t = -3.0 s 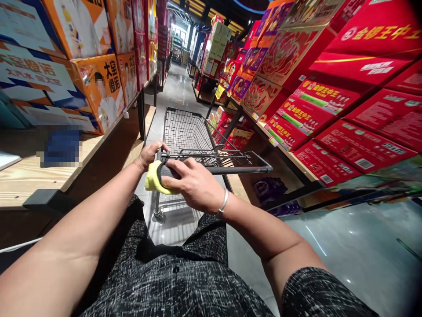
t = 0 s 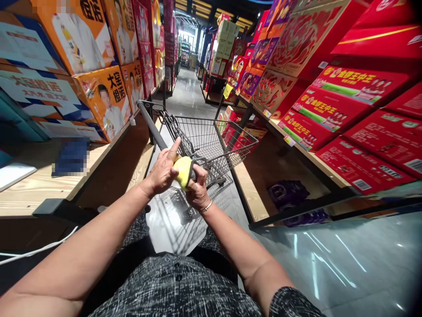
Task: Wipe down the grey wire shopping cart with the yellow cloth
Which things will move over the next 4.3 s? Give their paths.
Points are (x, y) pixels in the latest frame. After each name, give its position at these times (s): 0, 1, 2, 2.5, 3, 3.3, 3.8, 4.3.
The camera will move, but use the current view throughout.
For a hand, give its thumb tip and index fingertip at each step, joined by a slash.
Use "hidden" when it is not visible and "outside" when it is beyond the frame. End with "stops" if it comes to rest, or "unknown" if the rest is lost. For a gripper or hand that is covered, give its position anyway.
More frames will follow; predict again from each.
yellow cloth: hidden (182, 153) (172, 137) (174, 143) (175, 150) (176, 154) (191, 156) (186, 160)
grey wire shopping cart: (201, 150) (198, 147) (192, 153) (185, 150) (183, 152) (185, 152) (191, 155) (197, 168)
left hand: (177, 170)/(180, 137) (179, 158)/(170, 153) (154, 147)/(142, 152) (150, 146)/(140, 150) (139, 139)/(134, 146) (139, 138)/(133, 145) (139, 131)/(136, 123) (149, 135)/(136, 111)

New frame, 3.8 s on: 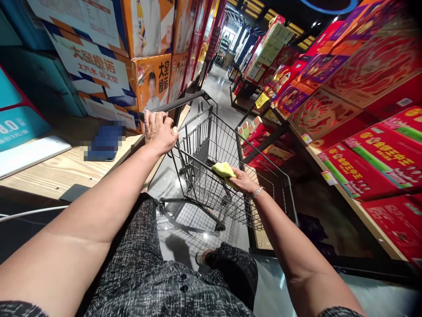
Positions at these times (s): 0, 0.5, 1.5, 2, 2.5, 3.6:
yellow cloth: (223, 170) (218, 174) (205, 175) (223, 124) (220, 172) (244, 138)
grey wire shopping cart: (221, 167) (221, 181) (223, 177) (222, 174) (223, 172) (230, 169)
left hand: (178, 131)/(176, 121) (184, 135)/(178, 107) (189, 118)/(190, 102) (189, 120)/(190, 104) (188, 126)/(190, 102) (212, 154)/(215, 150)
right hand: (227, 180)/(218, 171) (219, 181)/(211, 171) (207, 173)/(203, 173) (224, 129)/(222, 124) (224, 170)/(220, 169) (246, 141)/(244, 137)

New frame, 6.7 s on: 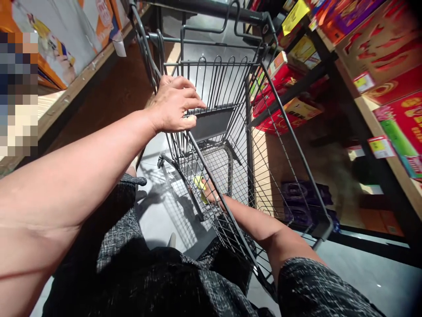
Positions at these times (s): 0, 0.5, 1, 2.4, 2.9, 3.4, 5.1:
yellow cloth: hidden (215, 147) (220, 174) hidden (205, 175) (245, 189) (217, 213)
grey wire shopping cart: (228, 154) (239, 154) (230, 150) (227, 152) (238, 157) (234, 150) (230, 158)
left hand: (197, 118)/(209, 109) (212, 136)/(221, 119) (213, 130)/(220, 124) (215, 128)/(223, 119) (239, 155)/(251, 130) (235, 156)/(236, 154) (228, 162)/(242, 158)

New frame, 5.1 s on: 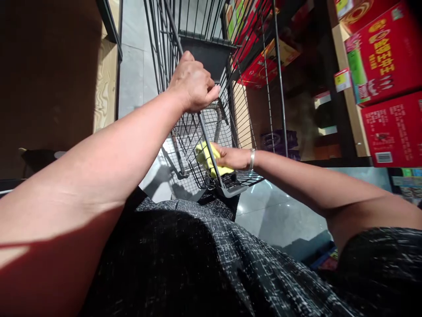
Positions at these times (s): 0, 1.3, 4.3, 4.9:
yellow cloth: (210, 158) hidden (254, 86) (133, 120)
grey wire shopping cart: (218, 97) (217, 81) (311, 130) (309, 124)
left hand: (217, 99)/(229, 97) (225, 92)/(206, 100) (194, 109)/(193, 76) unknown

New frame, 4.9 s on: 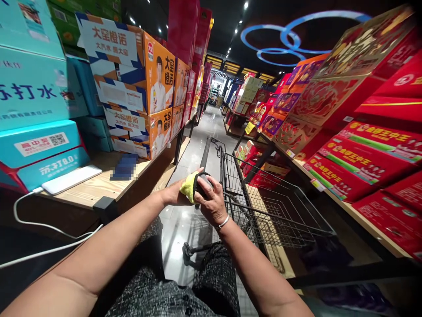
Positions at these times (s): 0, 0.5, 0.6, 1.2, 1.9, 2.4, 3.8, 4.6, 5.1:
yellow cloth: (191, 186) (207, 192) (198, 185) (218, 200) (217, 188) (250, 200) (212, 201) (231, 192) (219, 219)
grey wire shopping cart: (256, 196) (254, 193) (255, 194) (253, 195) (253, 196) (248, 192) (246, 194) (244, 192) (228, 191)
right hand: (199, 195)/(191, 195) (211, 201)/(203, 198) (204, 194)/(196, 191) (223, 207)/(217, 204) (219, 197)/(215, 196) (253, 212)/(249, 200) (216, 210)/(210, 208) (234, 201)/(229, 197) (222, 227)/(216, 223)

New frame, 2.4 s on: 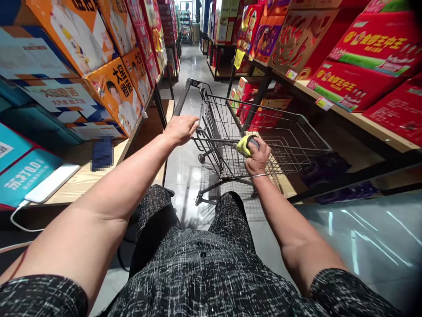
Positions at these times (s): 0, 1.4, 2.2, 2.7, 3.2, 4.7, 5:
yellow cloth: (246, 144) (208, 159) (224, 143) (221, 172) (196, 160) (206, 144) (222, 143)
grey wire shopping cart: (241, 137) (238, 140) (237, 138) (218, 143) (204, 141) (203, 138) (203, 137)
left hand: (197, 126)/(197, 122) (198, 130)/(196, 126) (198, 131)/(195, 129) (176, 133)/(174, 131) (157, 137)/(151, 133) (202, 161)/(199, 146) (202, 160)/(198, 149)
right hand: (250, 156)/(245, 144) (214, 165)/(208, 165) (230, 151)/(224, 149) (225, 177)/(219, 176) (202, 169)/(195, 168) (211, 154)/(205, 145) (230, 153)/(223, 145)

